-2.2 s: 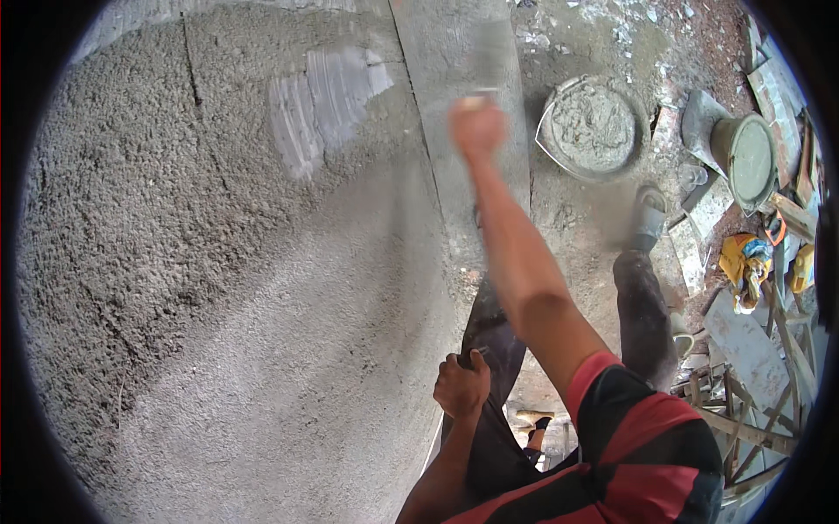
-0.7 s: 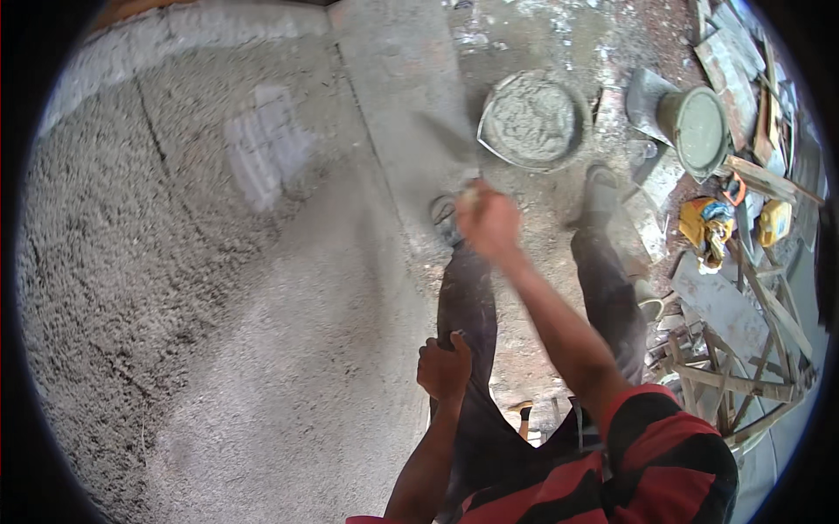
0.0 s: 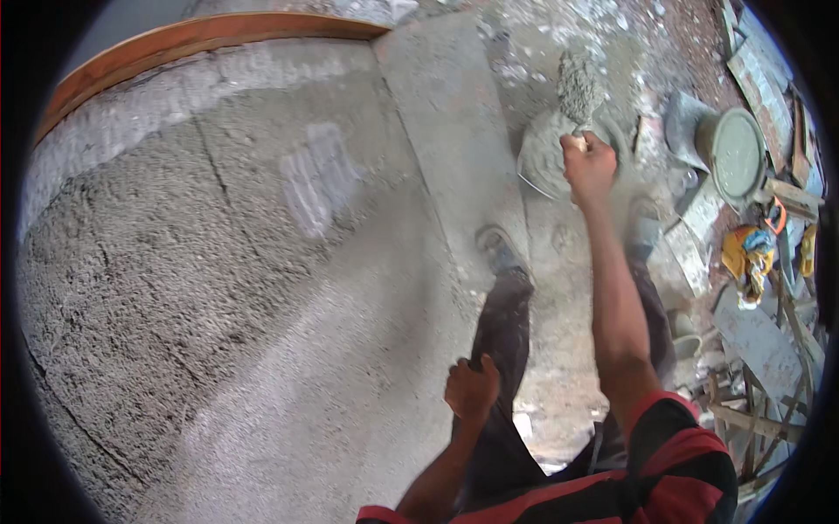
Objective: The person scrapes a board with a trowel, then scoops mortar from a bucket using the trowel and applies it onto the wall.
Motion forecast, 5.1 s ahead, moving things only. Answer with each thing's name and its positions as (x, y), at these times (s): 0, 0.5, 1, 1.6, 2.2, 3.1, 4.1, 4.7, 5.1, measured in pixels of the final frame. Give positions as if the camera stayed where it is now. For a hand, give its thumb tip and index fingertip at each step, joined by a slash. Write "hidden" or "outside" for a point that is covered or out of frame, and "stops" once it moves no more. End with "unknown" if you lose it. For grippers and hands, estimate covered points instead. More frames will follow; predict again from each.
steel trowel with wooden handle: (578, 102) (450, 162) (589, 173) (464, 203) (587, 170) (598, 156) (604, 156) (591, 103) (390, 196)
left hand: (487, 359)/(466, 364) (486, 360)/(469, 364) (492, 362)/(474, 367) (497, 369)/(481, 376) (491, 366)/(473, 372) (505, 368)/(488, 375) (503, 370)/(486, 376) (491, 364)/(474, 371) (493, 364)/(478, 371)
right hand: (563, 137)/(565, 148) (452, 206)/(462, 197) (597, 197)/(598, 210) (458, 244)/(469, 240) (584, 202)/(586, 214) (597, 170)/(603, 172) (600, 196)/(605, 193) (571, 138)/(572, 150) (400, 238)/(413, 227)

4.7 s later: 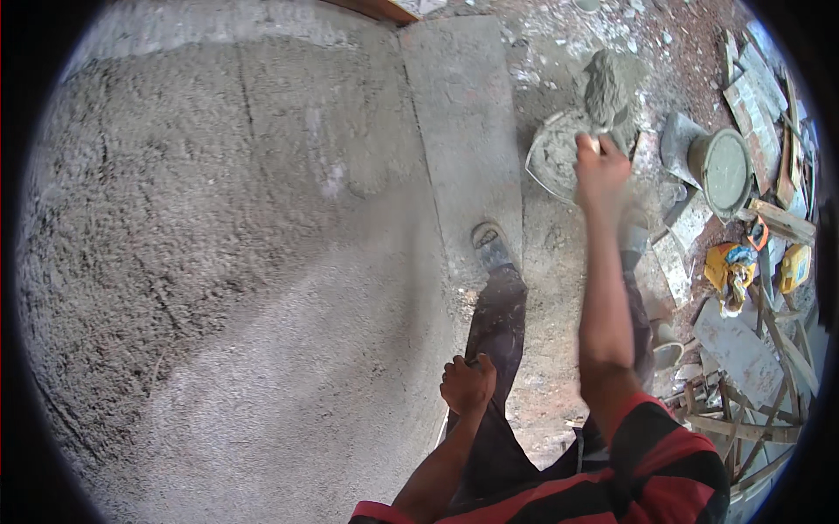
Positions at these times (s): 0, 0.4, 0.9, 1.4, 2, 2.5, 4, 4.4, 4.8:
steel trowel with wooden handle: (603, 105) (403, 168) (602, 155) (582, 109) (497, 150) (582, 168) (584, 92) (307, 176) (582, 162)
left hand: (483, 356)/(464, 364) (485, 356)/(468, 365) (500, 352)/(478, 360) (474, 325)/(447, 316) (454, 318)/(435, 318) (474, 326)/(449, 325) (467, 321)/(444, 323) (467, 332)/(449, 320) (484, 336)/(458, 335)
right hand: (582, 133)/(581, 145) (409, 212)/(422, 203) (594, 170)/(599, 174) (579, 136)/(576, 146) (495, 186)/(499, 189) (584, 186)/(584, 197) (556, 125)/(563, 137) (287, 224)/(300, 208) (583, 179)/(589, 185)

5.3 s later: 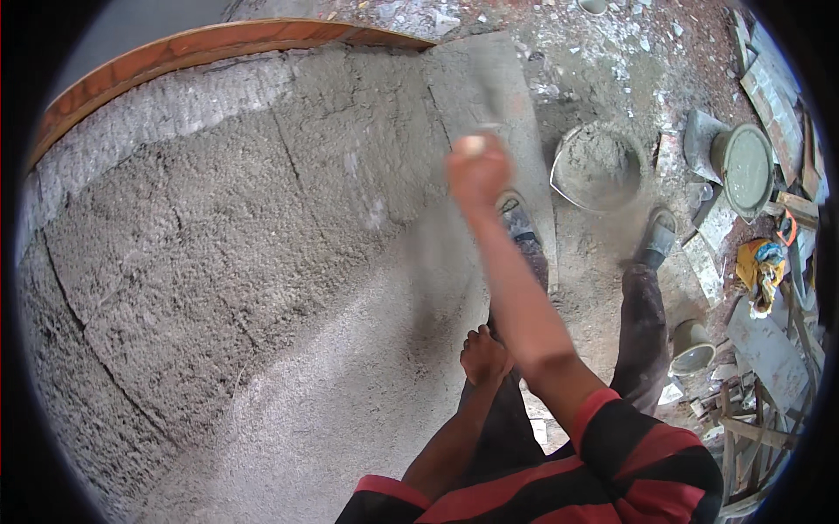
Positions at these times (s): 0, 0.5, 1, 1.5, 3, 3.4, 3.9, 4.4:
steel trowel with wooden handle: (490, 107) (608, 167) (574, 161) (514, 170) (474, 197) (430, 227) (516, 139) (525, 270)
left hand: (504, 337)/(485, 335) (503, 338)/(484, 340) (498, 335)/(480, 337) (488, 330)/(472, 336) (503, 355)/(490, 361) (503, 357)/(490, 363) (511, 358)/(497, 360) (528, 360)/(512, 365)
right hand: (460, 154)/(472, 155) (600, 196)/(604, 197) (573, 191)/(576, 197) (506, 202)/(513, 203) (469, 211)/(478, 212) (436, 255)/(436, 259) (474, 178)/(479, 184) (582, 248)/(579, 233)

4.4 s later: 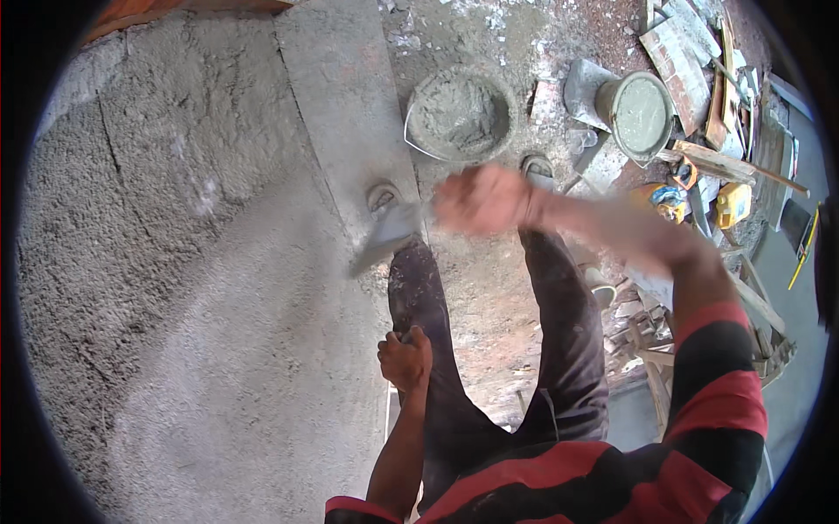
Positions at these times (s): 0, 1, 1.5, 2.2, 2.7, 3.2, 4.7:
steel trowel with wooden handle: (396, 229) (534, 113) (513, 239) (256, 174) (452, 292) (470, 154) (517, 273)
mortar bucket with wire handle: (460, 115) (476, 105) (501, 253) (365, 290) (412, 376) (401, 334) (450, 344)
left hand: (417, 328)/(402, 335) (462, 130)/(454, 130) (457, 281)/(453, 268) (371, 317)/(371, 309) (406, 363)/(399, 351) (407, 340)/(406, 331) (434, 347)/(428, 332)
right hand: (462, 200)/(457, 183) (570, 150)/(571, 138) (520, 284)/(522, 275) (272, 238)/(289, 222) (468, 319)/(475, 310) (454, 237)/(456, 233) (538, 314)/(534, 316)

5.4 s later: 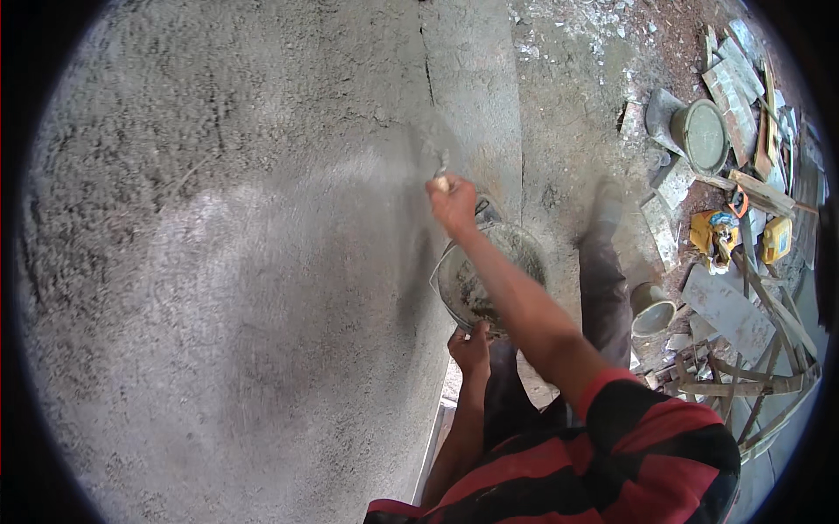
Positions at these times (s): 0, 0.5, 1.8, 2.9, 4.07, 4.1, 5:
steel trowel with wooden handle: (439, 147) (402, 134) (568, 251) (681, 295) (565, 169) (578, 170) (712, 27)
mortar bucket with wire handle: (485, 275) (509, 279) (581, 253) (659, 247) (534, 215) (549, 210) (521, 227)
left hand: (482, 320)/(481, 316) (501, 321)/(499, 316) (543, 301)/(530, 295) (609, 313)/(602, 320) (500, 280)/(479, 297) (510, 274)/(487, 292) (482, 298)/(475, 318)
right hand: (428, 182)/(433, 188) (408, 173)/(409, 174) (604, 269)/(599, 260) (697, 339)/(694, 341) (616, 230)/(611, 215) (624, 233)/(620, 219) (701, 116)/(686, 112)

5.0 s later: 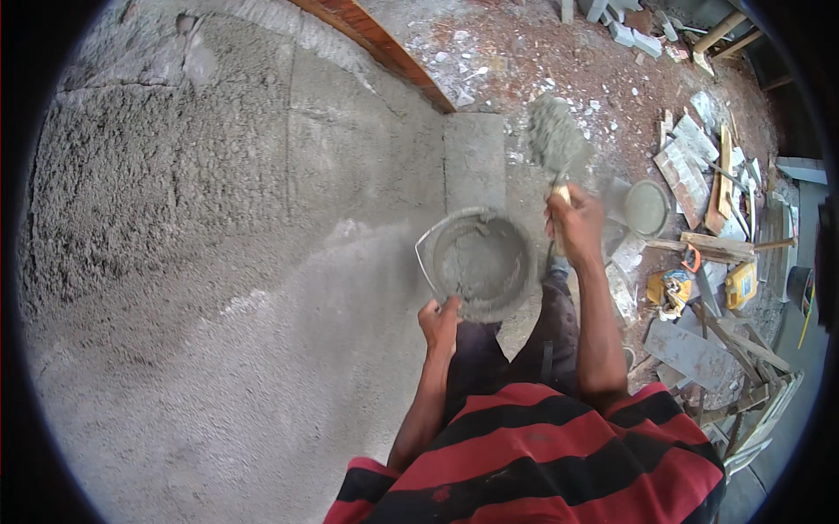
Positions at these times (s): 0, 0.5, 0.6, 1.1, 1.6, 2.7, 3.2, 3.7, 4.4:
steel trowel with wooden handle: (560, 155) (401, 154) (461, 221) (612, 201) (660, 253) (638, 268) (595, 251) (584, 150) (487, 246)
mortar bucket with wire handle: (478, 262) (451, 290) (461, 278) (582, 218) (658, 261) (635, 272) (611, 235) (492, 249) (466, 258)
left hand: (456, 298)/(452, 309) (441, 320)/(440, 324) (450, 309)/(446, 321) (547, 240)/(539, 236) (637, 241)/(627, 228) (610, 268)/(605, 251) (555, 258)/(547, 266) (473, 285)/(469, 283) (453, 289)/(453, 289)
right hand: (546, 200)/(542, 200) (419, 215)/(422, 204) (486, 246)/(488, 236) (616, 243)/(615, 238) (631, 280)/(636, 276) (630, 292)/(633, 288) (594, 293)/(590, 299) (563, 187)/(556, 186) (503, 248)/(504, 243)

